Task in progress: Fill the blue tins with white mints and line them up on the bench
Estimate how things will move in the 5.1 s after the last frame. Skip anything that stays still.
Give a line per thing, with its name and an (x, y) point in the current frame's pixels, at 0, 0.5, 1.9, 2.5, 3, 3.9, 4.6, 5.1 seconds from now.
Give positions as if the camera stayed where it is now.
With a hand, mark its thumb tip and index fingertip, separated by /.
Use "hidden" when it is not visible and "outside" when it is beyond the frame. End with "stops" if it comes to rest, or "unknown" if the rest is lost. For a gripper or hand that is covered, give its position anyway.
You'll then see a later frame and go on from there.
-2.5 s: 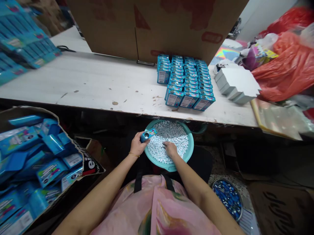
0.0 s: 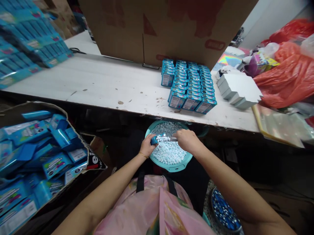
metal scoop: (169, 139) (169, 137) (180, 144) (175, 150) (170, 145) (169, 155) (166, 152) (172, 149)
blue mint tin: (156, 140) (155, 139) (160, 140) (155, 95) (165, 82) stops
blue mint tin: (51, 189) (51, 189) (51, 189) hidden hidden (19, 217) (48, 192) (124, 174)
left hand: (156, 143)/(156, 136) (156, 144)/(155, 136) (158, 144)/(158, 136) (156, 99)/(153, 93) (154, 90)/(149, 80) (43, 198)/(35, 190) (56, 184)/(58, 162) (115, 182)/(130, 166)
right hand: (182, 138)/(176, 140) (183, 139)/(177, 137) (191, 148)/(186, 144) (186, 153)/(179, 150) (178, 149)/(173, 146) (174, 159)/(174, 156) (172, 157)/(171, 154) (179, 152)/(176, 150)

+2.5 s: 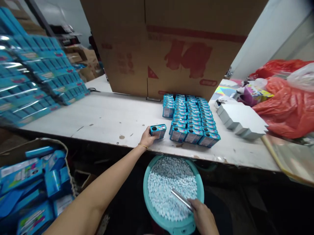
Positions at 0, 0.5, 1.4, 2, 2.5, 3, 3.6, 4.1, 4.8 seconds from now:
metal scoop: (182, 200) (175, 192) (175, 204) (171, 201) (178, 197) (179, 192) (179, 185) (179, 190) (169, 191)
blue mint tin: (158, 131) (168, 116) stops
blue mint tin: hidden hidden outside outside outside (122, 206) (154, 183) (168, 189) (151, 180)
left hand: (159, 136)/(156, 130) (158, 126)/(153, 116) outside outside/(40, 232) outside/(124, 231) (123, 215)/(124, 197) (154, 189)/(152, 176) (165, 194)/(167, 180) (152, 184)/(150, 173)
right hand: (196, 207)/(187, 201) (186, 199)/(180, 193) (182, 214)/(182, 207) (179, 211)/(178, 204) (188, 203)/(184, 198) unknown

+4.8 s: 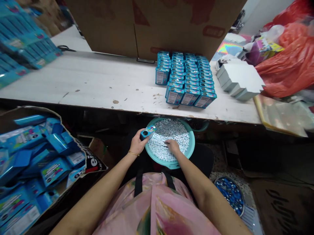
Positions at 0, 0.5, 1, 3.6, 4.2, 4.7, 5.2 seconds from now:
metal scoop: (164, 144) (171, 138) (170, 136) (163, 145) (168, 138) (179, 141) hidden
blue mint tin: (148, 133) (156, 134) (160, 136) (141, 139) (159, 140) (155, 136) (146, 132)
left hand: (149, 137)/(146, 130) (154, 139)/(155, 130) (157, 141)/(159, 132) (145, 141)/(144, 134) (159, 143)/(160, 134) (155, 140)/(154, 132) (148, 137)/(145, 130)
right hand: (166, 144)/(164, 143) (180, 139)/(175, 138) (178, 136)/(175, 138) (166, 141)/(161, 142) (180, 136)/(176, 137) (188, 141)/(184, 142) unknown

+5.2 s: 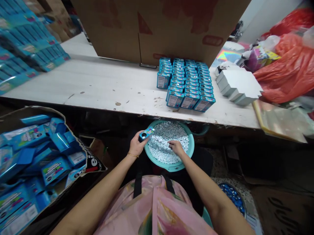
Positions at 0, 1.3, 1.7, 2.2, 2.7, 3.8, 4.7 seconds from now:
metal scoop: hidden (177, 137) (183, 139) (178, 147) (170, 151) (172, 151) (163, 142)
blue mint tin: (146, 134) (159, 139) (162, 136) (159, 90) (161, 85) stops
blue mint tin: (56, 170) (56, 170) (56, 170) (56, 170) (56, 170) (98, 183) (137, 148)
left hand: (148, 139)/(145, 132) (159, 144)/(159, 136) (160, 141)/(160, 131) (159, 91)/(157, 84) (93, 116)/(85, 110) (99, 180)/(110, 175) (136, 155)/(133, 145)

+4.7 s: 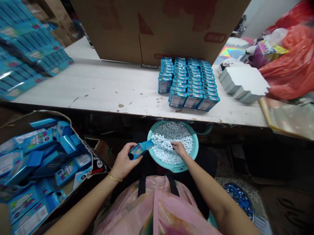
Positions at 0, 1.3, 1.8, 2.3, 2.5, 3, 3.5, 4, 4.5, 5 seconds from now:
metal scoop: (166, 142) (176, 138) (184, 144) (176, 139) (174, 138) (175, 140) (173, 138) (168, 144) (174, 139) (170, 139)
blue mint tin: (141, 149) (168, 139) (159, 136) (148, 132) (151, 131) (164, 139) (163, 138) (153, 133) (155, 135) (163, 139)
left hand: (141, 156)/(137, 147) (166, 143)/(166, 137) (158, 140)/(156, 133) (150, 136)/(146, 130) (153, 136)/(149, 130) (163, 143)/(164, 135) (163, 142)/(163, 135) (154, 137)/(150, 131) (156, 139)/(154, 133) (162, 143)/(162, 136)
right hand: (173, 145)/(170, 144) (181, 136)/(181, 136) (191, 142)/(188, 144) unknown

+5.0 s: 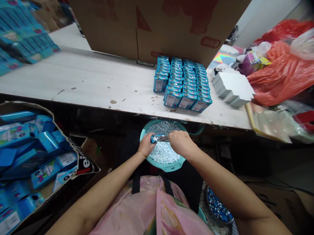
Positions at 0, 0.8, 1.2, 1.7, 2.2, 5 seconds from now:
metal scoop: (164, 138) (163, 143) (166, 138) (166, 139) (161, 145) (162, 154)
blue mint tin: (156, 138) (143, 132) (154, 138) (156, 139) (147, 137) (155, 93)
left hand: (155, 142)/(156, 136) (145, 137)/(141, 131) (154, 141)/(153, 134) (154, 143)/(154, 136) (146, 141)/(145, 134) (59, 183)/(41, 174)
right hand: (174, 139)/(171, 141) (170, 146)/(166, 143) (178, 141)/(172, 139) (179, 140)/(175, 141) (165, 146)/(162, 145) (167, 161)/(168, 158)

